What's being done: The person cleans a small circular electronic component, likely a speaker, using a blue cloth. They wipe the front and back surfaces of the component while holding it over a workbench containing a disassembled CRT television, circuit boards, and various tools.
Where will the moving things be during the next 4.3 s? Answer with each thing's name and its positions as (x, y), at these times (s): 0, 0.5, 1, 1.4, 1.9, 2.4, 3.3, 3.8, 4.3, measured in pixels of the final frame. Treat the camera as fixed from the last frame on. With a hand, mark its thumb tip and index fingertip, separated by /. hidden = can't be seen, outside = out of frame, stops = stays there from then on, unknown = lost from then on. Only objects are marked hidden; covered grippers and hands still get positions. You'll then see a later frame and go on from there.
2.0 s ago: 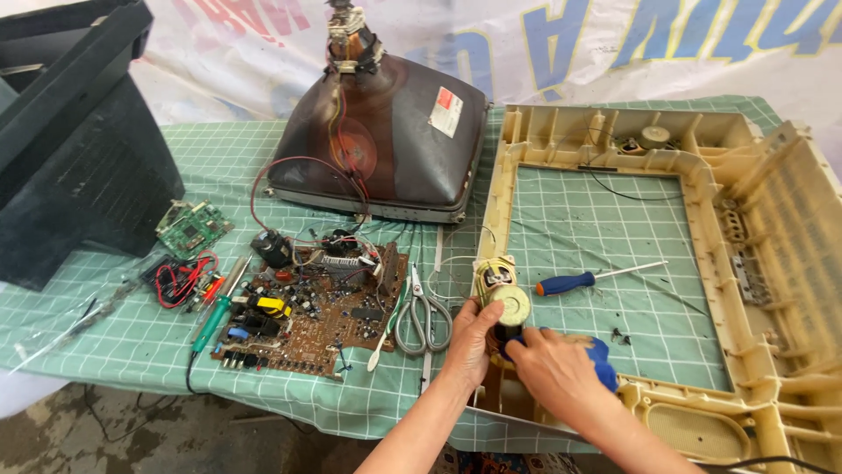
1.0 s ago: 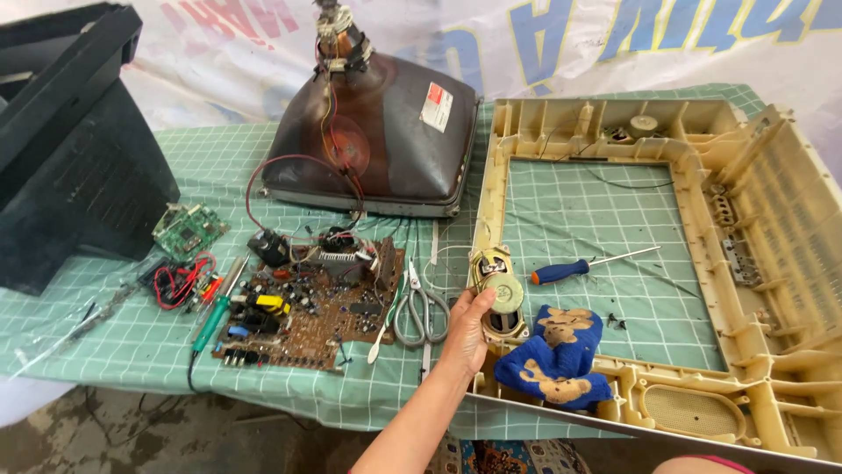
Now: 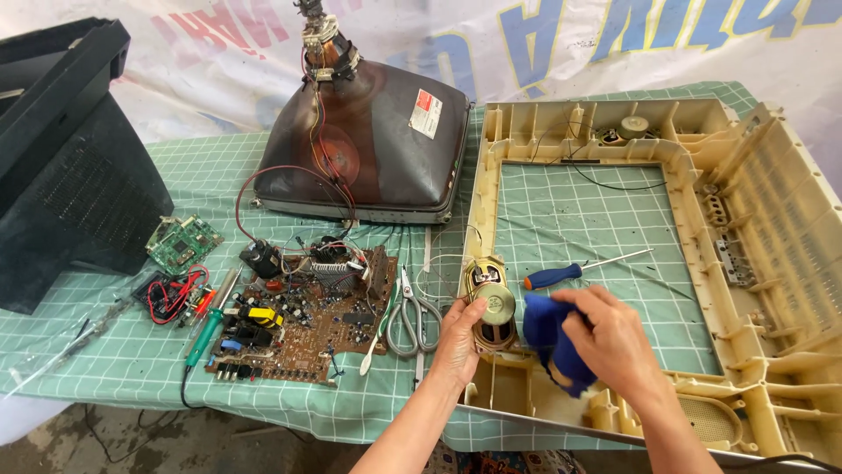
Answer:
small oval speaker: (492, 304) (487, 294) (494, 299) (514, 316) (516, 319) (497, 320) (484, 296) stops
blue cloth: (555, 342) (515, 317) (529, 330) (545, 314) (563, 326) (588, 339) (519, 339) (550, 340) (538, 344)
left hand: (484, 303)/(481, 294) (484, 302)/(486, 289) (498, 310)/(492, 289) (518, 329)/(512, 300) (523, 333)/(513, 309) (526, 340)/(508, 322) (485, 301)/(478, 289) (470, 293)/(473, 287) (464, 294)/(474, 294)
right hand: (570, 318)/(553, 298) (506, 323)/(500, 304) (520, 300)/(511, 281) (534, 286)/(524, 271) (551, 297)/(543, 279) (525, 309)/(522, 310) (513, 344)/(504, 326) (509, 342)/(497, 332) (500, 343)/(499, 336)

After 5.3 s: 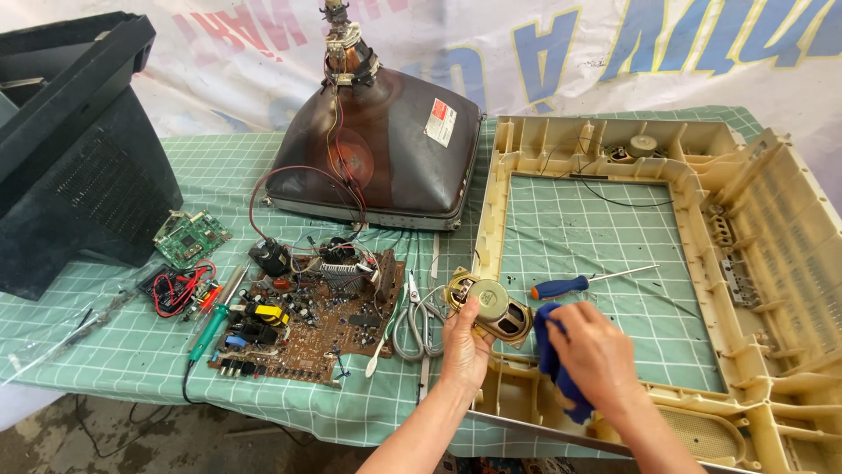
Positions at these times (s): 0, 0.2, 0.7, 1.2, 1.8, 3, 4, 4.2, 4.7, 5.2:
small oval speaker: (489, 305) (492, 307) (524, 320) (546, 322) (534, 321) hidden (568, 355) stops
blue cloth: (558, 355) (580, 335) (625, 284) (634, 288) (619, 294) (564, 292) (566, 304) (553, 302) (538, 281) (581, 266)
left hand: (476, 302)/(479, 295) (479, 302)/(478, 296) (540, 300)/(518, 312) (547, 295)/(523, 301) (534, 296)/(502, 303) (559, 296)/(551, 269) (553, 295)/(547, 276) (544, 288)/(541, 286) (538, 274)/(522, 254) (590, 312)/(600, 252)
right hand: (550, 321)/(556, 313) (582, 300)/(588, 276) (656, 249)/(673, 240) (664, 256)/(682, 249) (651, 260)/(668, 252) (580, 299)/(598, 261) (607, 280)/(612, 262) (596, 287)/(597, 270) (549, 325)/(544, 305) (590, 277)/(591, 260)

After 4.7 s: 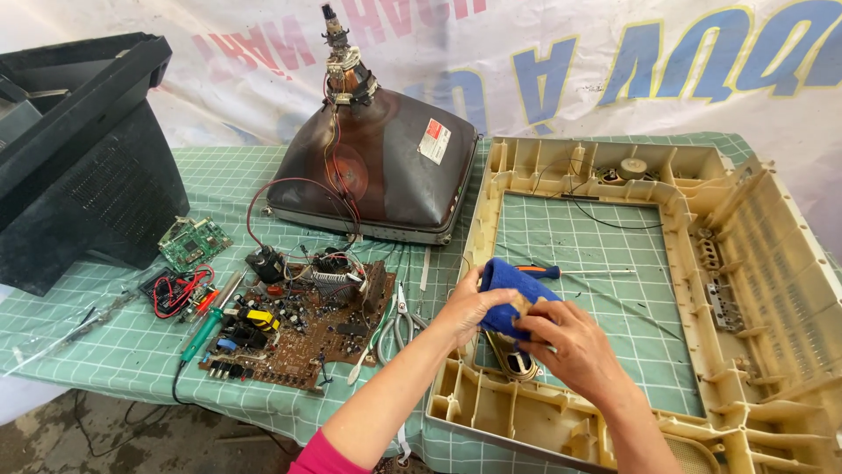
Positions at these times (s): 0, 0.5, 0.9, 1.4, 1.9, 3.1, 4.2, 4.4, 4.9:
small oval speaker: (517, 358) (517, 358) (521, 365) (540, 346) (502, 282) (485, 273) (492, 277) (490, 284) (494, 306)
blue cloth: (517, 298) (559, 284) (584, 288) (617, 282) (588, 279) (518, 307) (514, 314) (532, 327) (514, 279)
left hand: (515, 290)/(504, 270) (564, 330)/(575, 271) (517, 342)/(537, 326) (520, 345)/(537, 318) (486, 264)/(504, 267) (474, 260)/(488, 271) (471, 258)/(489, 269) (473, 259)/(495, 270) (486, 264)/(503, 284)
right hand: (527, 341)/(522, 321) (569, 295)/(571, 279) (590, 283)/(608, 286) (620, 275)/(642, 283) (576, 295)/(612, 256) (529, 328)/(519, 318) (525, 339)/(510, 329) (543, 336)/(527, 325) (522, 308)/(500, 281)

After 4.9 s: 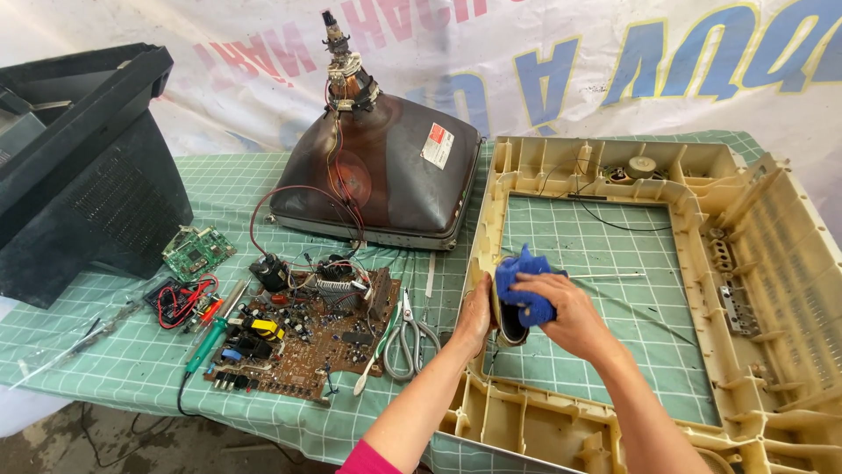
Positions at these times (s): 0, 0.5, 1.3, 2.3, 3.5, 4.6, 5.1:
small oval speaker: (508, 316) (503, 292) (502, 283) (521, 278) (500, 285) (501, 295) (488, 275)
blue cloth: (525, 286) (530, 332) (556, 306) (564, 315) (544, 301) (523, 289) (517, 288)
left hand: (496, 271)/(514, 290) (482, 270)/(500, 282) (480, 267)/(492, 274) (509, 287)/(502, 273) (500, 280)/(498, 277) (501, 286)/(506, 297) (488, 280)/(491, 295)
right hand: (534, 315)/(511, 288) (540, 356)/(526, 352) (539, 309)/(540, 285) (546, 309)/(543, 281) (529, 310)/(526, 282) (522, 333)/(502, 296) (534, 339)/(509, 324)

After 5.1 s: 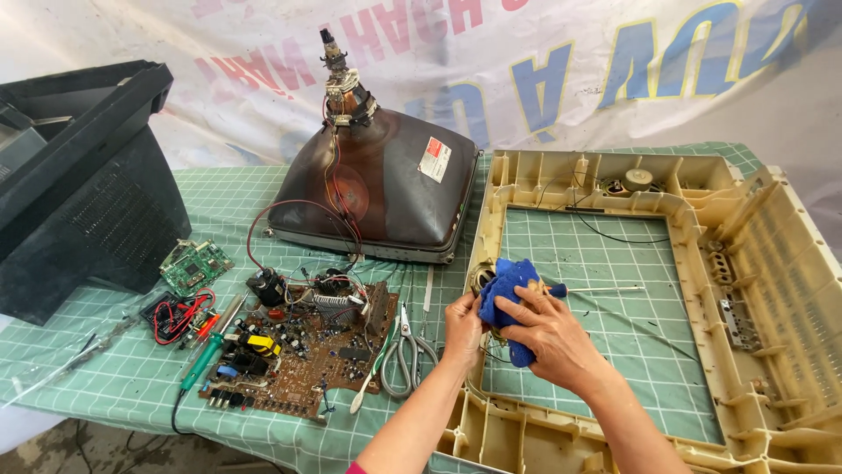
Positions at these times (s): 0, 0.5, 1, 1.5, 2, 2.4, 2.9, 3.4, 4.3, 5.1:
small oval speaker: (484, 287) (482, 292) (501, 301) (505, 313) (493, 301) (493, 299) (489, 300) (473, 287) (486, 297) (493, 306)
blue cloth: (513, 300) (526, 302) (544, 305) (540, 311) (551, 325) (543, 330) (532, 295) (513, 296) (543, 285) (550, 314)
left hand: (485, 293)/(488, 307) (469, 285)/(475, 285) (482, 292)/(489, 290) (492, 294)/(499, 295) (475, 290)/(482, 288) (473, 289)/(480, 287) (476, 287)/(479, 292) (472, 287)/(469, 300) (466, 286)/(466, 294) (471, 291)/(473, 293)
right hand: (531, 352)/(506, 338) (536, 345)/(518, 328) (532, 317)/(526, 281) (528, 321)/(519, 287) (540, 329)/(525, 302) (546, 337)/(526, 322) (552, 329)/(522, 305) (524, 337)/(507, 338) (544, 324)/(527, 293) (540, 317)/(532, 295)

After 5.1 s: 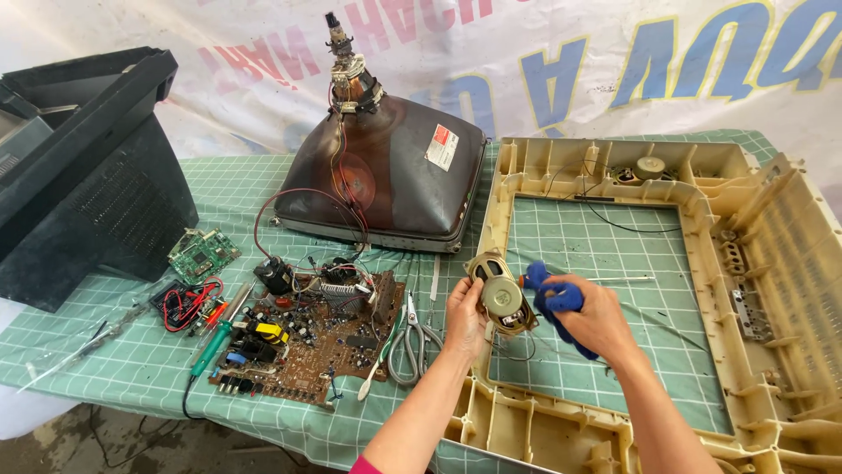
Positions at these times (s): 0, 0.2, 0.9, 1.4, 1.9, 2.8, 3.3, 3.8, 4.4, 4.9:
small oval speaker: (501, 295) (509, 302) (511, 306) (518, 314) (522, 323) (505, 300) (510, 311) (520, 303) (494, 290) (474, 294)
blue cloth: (559, 303) (543, 293) (554, 306) (545, 280) (538, 278) (554, 307) (557, 328) (561, 315) (532, 294) (516, 300)
left hand: (478, 280)/(481, 282) (491, 282)/(493, 284) (493, 287)/(495, 289) (505, 294)/(507, 296) (511, 299)/(514, 300) (489, 284)/(492, 285) (491, 283)/(494, 276) (489, 280)/(501, 278) (493, 276)/(511, 279) (483, 283)/(490, 288)
right hand: (549, 305)/(541, 283) (540, 304)/(531, 274) (548, 310)/(538, 283) (558, 317)/(532, 292) (562, 313)/(533, 294) (536, 302)/(530, 277) (520, 304)/(528, 306) (534, 291)/(540, 304) (524, 323)/(512, 302) (522, 338)/(498, 316)

